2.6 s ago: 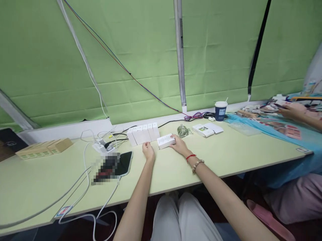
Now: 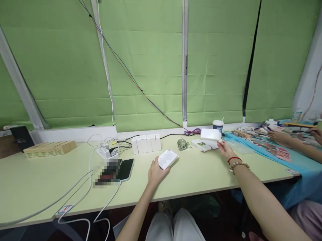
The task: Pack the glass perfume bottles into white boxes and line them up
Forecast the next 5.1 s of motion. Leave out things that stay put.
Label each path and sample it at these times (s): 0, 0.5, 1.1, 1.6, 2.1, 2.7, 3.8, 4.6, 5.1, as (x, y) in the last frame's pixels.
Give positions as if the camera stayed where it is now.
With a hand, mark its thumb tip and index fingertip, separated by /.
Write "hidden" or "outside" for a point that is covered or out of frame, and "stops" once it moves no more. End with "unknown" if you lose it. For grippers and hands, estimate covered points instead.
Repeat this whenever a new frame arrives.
white printed box: (168, 159) (171, 161) (170, 158) (199, 149) (205, 142) (210, 143) stops
white inner box tray: (210, 135) (213, 139) (217, 145) stops
white printed box: (158, 142) (158, 142) (158, 142) (158, 142) (158, 142) (158, 142) (158, 140) (168, 141) (171, 153)
left hand: (168, 167)/(160, 157) (171, 169)/(164, 158) (170, 168)/(162, 154) (162, 166)/(159, 161) (162, 167)/(160, 165) (162, 167)/(160, 165) (161, 143)/(159, 136) (164, 145)/(166, 141) (167, 159)/(170, 154)

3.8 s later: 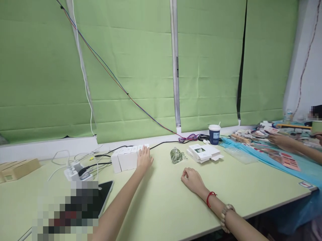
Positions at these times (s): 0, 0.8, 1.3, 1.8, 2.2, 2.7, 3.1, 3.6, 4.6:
white printed box: (147, 153) (160, 154) (162, 175) (160, 188) (156, 188) (153, 189) (154, 189) (153, 189) (157, 189)
left hand: (151, 157)/(149, 148) (154, 160)/(158, 155) (158, 181)/(161, 174) (164, 188)/(159, 174) (162, 182)/(156, 174) (149, 183)/(148, 178) (149, 183)/(148, 179) (149, 183)/(148, 179) (159, 183)/(156, 176)
right hand: (186, 176)/(185, 177) (185, 175)/(184, 176) (176, 179)/(176, 168) (170, 187)/(163, 178) (163, 190)/(161, 182) (160, 192)/(163, 186) (160, 192)/(162, 186) (159, 194)/(160, 186) (163, 188)/(164, 189)

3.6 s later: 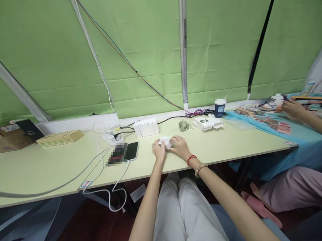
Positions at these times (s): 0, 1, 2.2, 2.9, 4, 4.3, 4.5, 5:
left hand: (162, 142)/(160, 140) (169, 141)/(166, 137) (165, 143)/(163, 135) (161, 144)/(162, 139) (164, 144)/(167, 144) (163, 143)/(166, 142) (165, 142)/(167, 141) (177, 146)/(172, 136)
right hand: (169, 147)/(170, 142) (172, 144)/(173, 145) (174, 145)/(172, 145) (171, 147)/(171, 147) (172, 142)/(173, 141) (172, 141)/(172, 140) (174, 139)/(174, 139) (181, 136)/(179, 136)

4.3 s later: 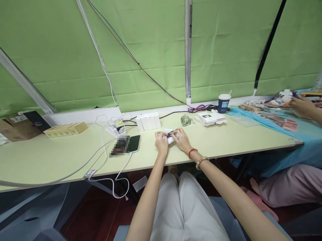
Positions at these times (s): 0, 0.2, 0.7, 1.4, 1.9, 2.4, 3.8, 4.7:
white printed box: (168, 135) (168, 135) (173, 135) (173, 133) (173, 133) (172, 133) (158, 131) (158, 131)
round greenish glass perfume bottle: hidden hidden (175, 133) (179, 132) (179, 132) (180, 133) (177, 140) (173, 137)
left hand: (164, 137)/(167, 136) (166, 136)/(168, 135) (178, 140)/(174, 130) (177, 139)/(172, 131) (176, 139)/(171, 131) (174, 140)/(169, 132) (181, 143)/(179, 135) (177, 137)/(173, 135)
right hand: (173, 135)/(173, 134) (175, 133)/(175, 132) (182, 130)/(180, 130) (187, 128)/(185, 129) (187, 128)/(186, 128) (191, 128)/(188, 128) (181, 130)/(181, 131) (179, 132)/(181, 133)

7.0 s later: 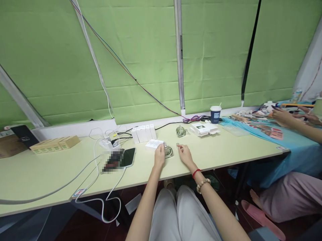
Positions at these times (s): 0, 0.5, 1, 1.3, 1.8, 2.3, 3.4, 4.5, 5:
round greenish glass perfume bottle: (168, 151) (169, 151) (169, 151) (169, 151) (169, 151) (169, 151) (169, 151) (170, 152) (176, 149)
small clear bottle cap: (178, 145) (178, 145) (178, 145) hidden hidden hidden hidden (190, 143) (188, 137)
left hand: (163, 145)/(165, 150) (163, 145)/(164, 151) (164, 145)/(165, 151) (164, 145)/(165, 150) (164, 144)/(165, 150) (164, 145)/(165, 150) (164, 145)/(166, 150) (165, 145)/(168, 151) (178, 151)/(174, 147)
right hand: (180, 148)/(177, 146) (176, 150)/(176, 149) (177, 149)/(176, 147) (174, 150)/(173, 150) (178, 149)/(176, 149) (176, 150)/(175, 151) (176, 148)/(175, 148) (191, 144)/(190, 146) (188, 140)/(188, 141)

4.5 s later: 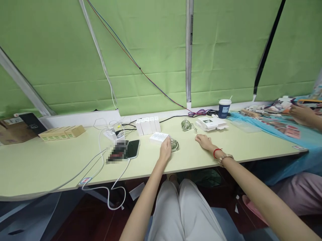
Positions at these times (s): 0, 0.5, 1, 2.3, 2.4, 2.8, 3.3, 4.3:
round greenish glass perfume bottle: (174, 145) (180, 142) (184, 129) (186, 128) (186, 128) (187, 128) (188, 127) (186, 127)
small clear bottle cap: (196, 137) (193, 130) (192, 128) (191, 131) (191, 131) (192, 131) stops
left hand: (170, 138)/(173, 144) (183, 144)/(179, 140) (185, 133)/(181, 129) (185, 132)/(184, 131) (185, 132)/(184, 131) (184, 131)/(184, 131) (187, 134)/(189, 133) (187, 137)/(189, 134)
right hand: (196, 138)/(195, 140) (193, 134)/(193, 135) (192, 130)/(193, 133) (192, 132)/(192, 132) stops

